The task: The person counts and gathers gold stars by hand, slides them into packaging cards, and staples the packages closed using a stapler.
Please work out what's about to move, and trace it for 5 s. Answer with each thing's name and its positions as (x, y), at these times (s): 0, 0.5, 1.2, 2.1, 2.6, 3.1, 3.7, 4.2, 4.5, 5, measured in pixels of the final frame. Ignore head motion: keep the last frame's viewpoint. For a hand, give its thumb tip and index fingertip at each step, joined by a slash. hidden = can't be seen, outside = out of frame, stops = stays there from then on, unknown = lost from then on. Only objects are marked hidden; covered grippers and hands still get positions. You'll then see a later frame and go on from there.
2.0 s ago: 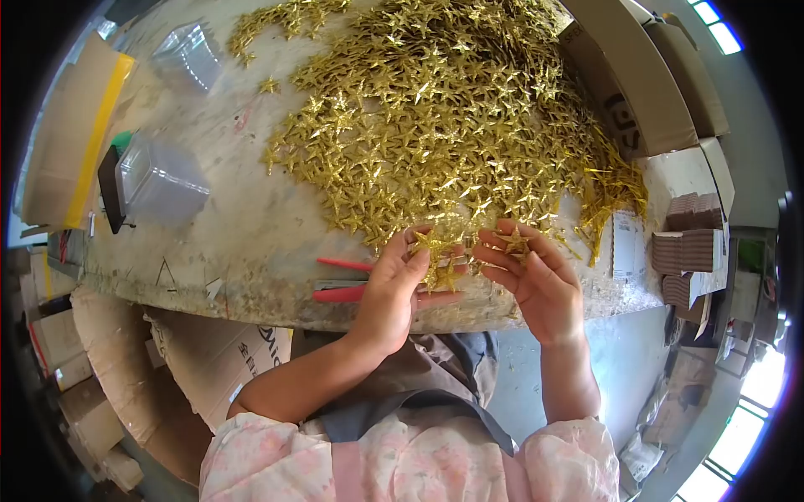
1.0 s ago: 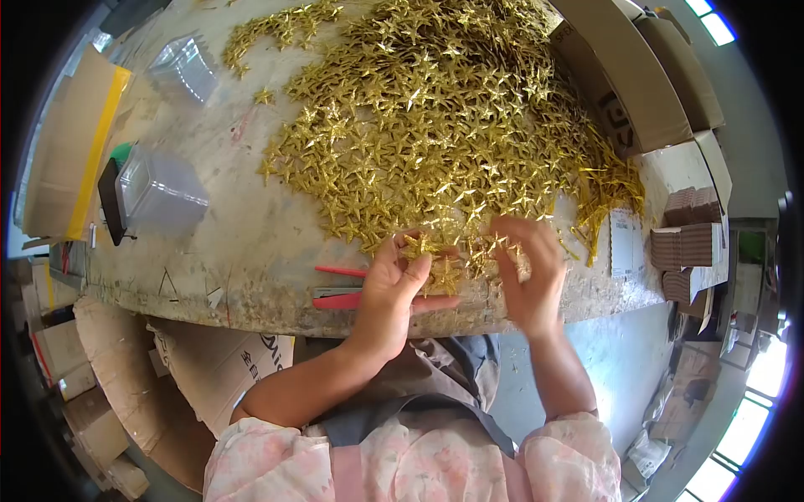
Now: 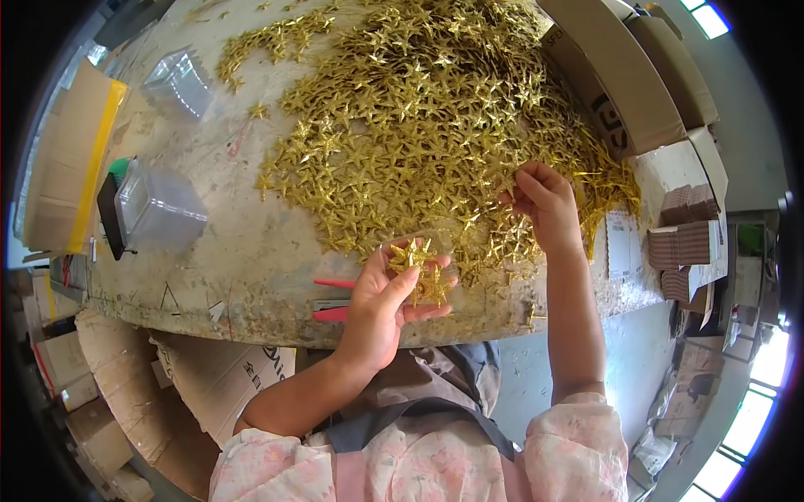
clear blister tray filled with gold stars: (420, 270) (425, 270) (415, 269) (417, 267) (411, 269) (424, 271) (434, 269) (427, 267) (428, 270) (447, 269)
gold twist ties: hidden hidden hidden hidden hidden hidden (571, 243) (449, 271) (442, 279) (431, 292)
gold star: hidden hidden (475, 189) (420, 248) hidden hidden hidden hidden hidden hidden
left hand: (413, 267)/(418, 239) (419, 268)/(422, 238) (409, 264)/(414, 236) (386, 252)/(410, 236) (384, 252)/(411, 238) (432, 279)/(423, 247) (434, 275)/(435, 247) (392, 257)/(429, 247) (402, 254)/(425, 245) (426, 256)/(450, 243)
right hand: (519, 173)/(513, 171) (511, 192)/(510, 174) (473, 199)/(474, 178) (434, 257)/(427, 230) (437, 302)/(426, 270) (478, 276)/(485, 249) (570, 255)/(570, 249) (463, 278)/(460, 263) (465, 279)/(460, 271) (610, 252)/(624, 249)

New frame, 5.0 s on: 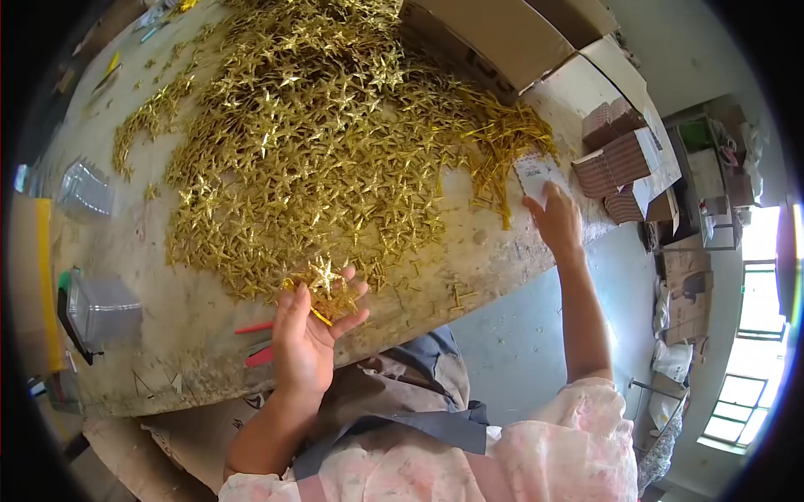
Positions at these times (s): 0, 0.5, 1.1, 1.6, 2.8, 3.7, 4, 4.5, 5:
clear blister tray filled with gold stars: (327, 289) (337, 294) (325, 298) hidden (343, 316) (335, 324) (338, 323) (339, 321) (347, 323)
Christmas packaging card: (539, 177) (542, 185) (537, 200) (330, 291) (313, 320) (302, 322) (302, 322) (307, 319) (315, 321)
gold twist ties: (318, 315) (329, 320) (319, 325) hidden (350, 285) (345, 294) hidden hidden hidden
left hand: (298, 284)/(323, 261) (309, 289)/(333, 266) (301, 294)/(325, 275) (284, 293)/(331, 265) (324, 315)/(339, 295) (308, 324)/(321, 287) unknown
right hand: (530, 201)/(546, 192) (531, 211)/(543, 209) (565, 207)/(563, 180) (386, 287)/(380, 251) (369, 299)/(368, 297) (367, 311)/(362, 286) (364, 318)/(356, 289) (371, 303)/(368, 275) (372, 301)/(371, 294)

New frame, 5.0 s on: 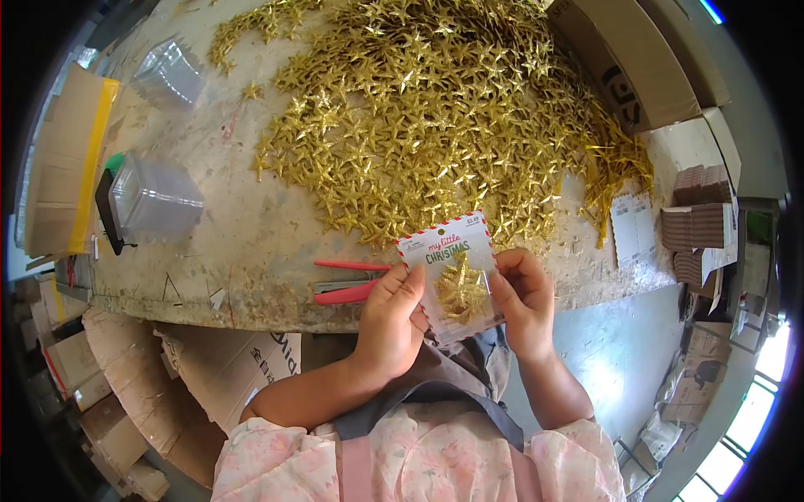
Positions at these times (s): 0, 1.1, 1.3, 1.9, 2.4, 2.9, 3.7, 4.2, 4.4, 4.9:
clear blister tray filled with gold stars: (461, 289) (466, 282) (466, 281) (458, 275) (458, 273) (443, 282) (406, 295) (406, 294) (405, 295) (284, 257)
Christmas packaging card: (454, 277) (460, 271) (459, 269) (450, 262) (450, 262) (435, 271) (396, 284) (395, 283) (396, 283) (274, 246)
left hand: (416, 267)/(445, 256) (454, 279)/(464, 254) (452, 277)/(464, 253) (443, 269)/(454, 245) (444, 269)/(455, 244) (423, 278)/(434, 252) (381, 295)/(392, 265) (381, 295)/(393, 263) (380, 294)/(393, 265) (249, 261)/(259, 225)
right hand: (491, 273)/(492, 266) (497, 271)/(495, 262) (496, 271)/(495, 262) (491, 272)/(490, 272) (491, 271)/(491, 276) (476, 280)/(478, 286) (442, 292)/(445, 296) (439, 290)/(444, 295) (440, 291)/(441, 296) (363, 294)/(347, 256)

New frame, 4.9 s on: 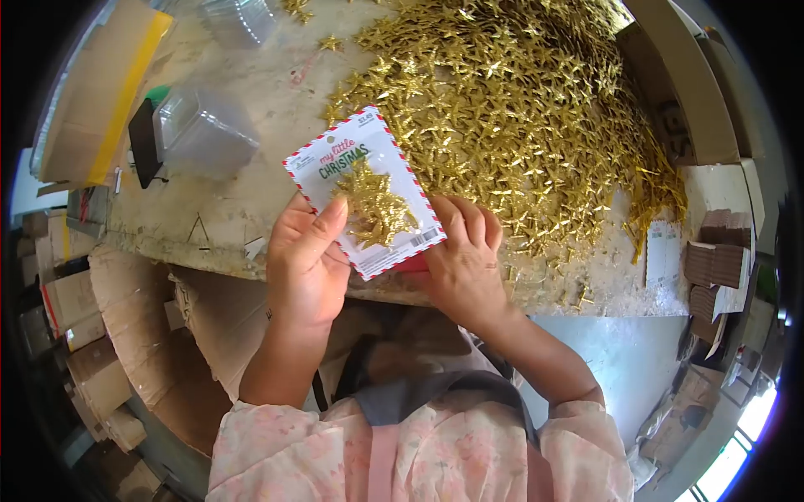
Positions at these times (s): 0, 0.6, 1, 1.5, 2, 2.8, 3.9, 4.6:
pink stapler: (410, 265) (468, 284) (477, 271) (474, 270) (508, 259) (508, 269) (507, 262) (494, 251)
clear blister tray filled with gold stars: (373, 206) (441, 200) (471, 200) (471, 184) (524, 200) (499, 170) (507, 163) (516, 192)
Christmas packaging card: (364, 192) (432, 187) (463, 184) (464, 172) (531, 193) (508, 171) (507, 165) (507, 183)
left hand: (335, 202)/(348, 167) (406, 190)/(417, 160) (482, 242)/(473, 201) (475, 200)/(467, 165) (485, 173)/(454, 114) (467, 169)/(473, 154) (499, 186)/(499, 161) (519, 264)/(521, 237)
right hand: (424, 264)/(422, 221) (467, 307)/(462, 257) (480, 284)/(477, 255) (483, 285)/(477, 251) (520, 276)/(513, 251) (530, 289)/(519, 248) (529, 280)/(516, 243) (519, 272)/(517, 242)

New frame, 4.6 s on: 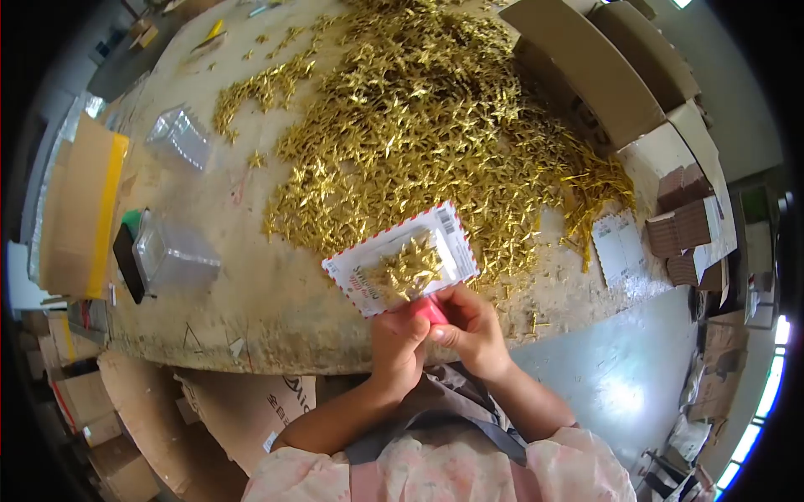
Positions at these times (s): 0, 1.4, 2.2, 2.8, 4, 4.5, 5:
pink stapler: (428, 310) (329, 342) stops
heap of gold stars: (421, 144) (421, 144) (424, 104) (423, 152) (429, 170) (435, 174) (395, 174)
left hand: (420, 327)/(430, 299) (275, 109)/(254, 98) (395, 23)/(395, 30) (370, 168)/(367, 130) (309, 158)/(310, 147) (351, 150)/(322, 140) (334, 175)/(311, 145)
right hand: (426, 332)/(427, 305) (550, 140)/(566, 115) (468, 39)/(465, 43) (458, 189)/(461, 143) (587, 164)/(582, 150) (538, 180)/(528, 152) (503, 204)/(497, 156)

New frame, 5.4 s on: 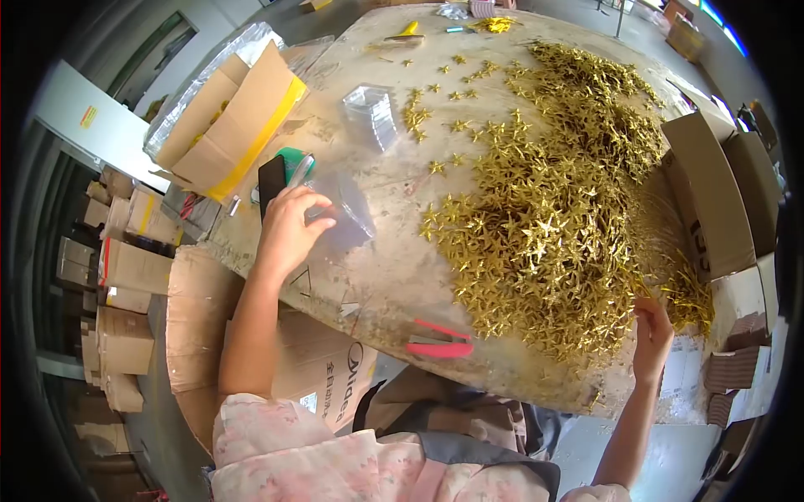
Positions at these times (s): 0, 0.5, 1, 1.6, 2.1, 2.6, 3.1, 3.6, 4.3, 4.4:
clear plastic blister tray: (314, 205) (316, 208) (317, 207) (332, 193) (530, 316) (490, 323) (511, 342) (522, 336) (538, 323) (538, 325)
small bunch of gold stars: hidden hidden hidden hidden hidden hidden (596, 234) (601, 233) (548, 309) (548, 312)
left hand: (327, 223)/(324, 205) (329, 217)/(329, 208) (326, 214)/(330, 208) (337, 205)/(338, 202) (514, 359)/(521, 352) (491, 324)/(503, 305) (514, 342)/(526, 324) (522, 329)/(532, 308) (538, 316)/(545, 301) (544, 330)/(545, 304)
right hand: (642, 315)/(640, 302) (642, 340)/(638, 332) (639, 344)/(634, 335) (647, 351)/(644, 344) (523, 365)/(527, 341) (576, 289)/(584, 253) (596, 237)/(595, 225) (606, 231)/(606, 224) (569, 312)/(568, 290) (570, 310)/(570, 293)

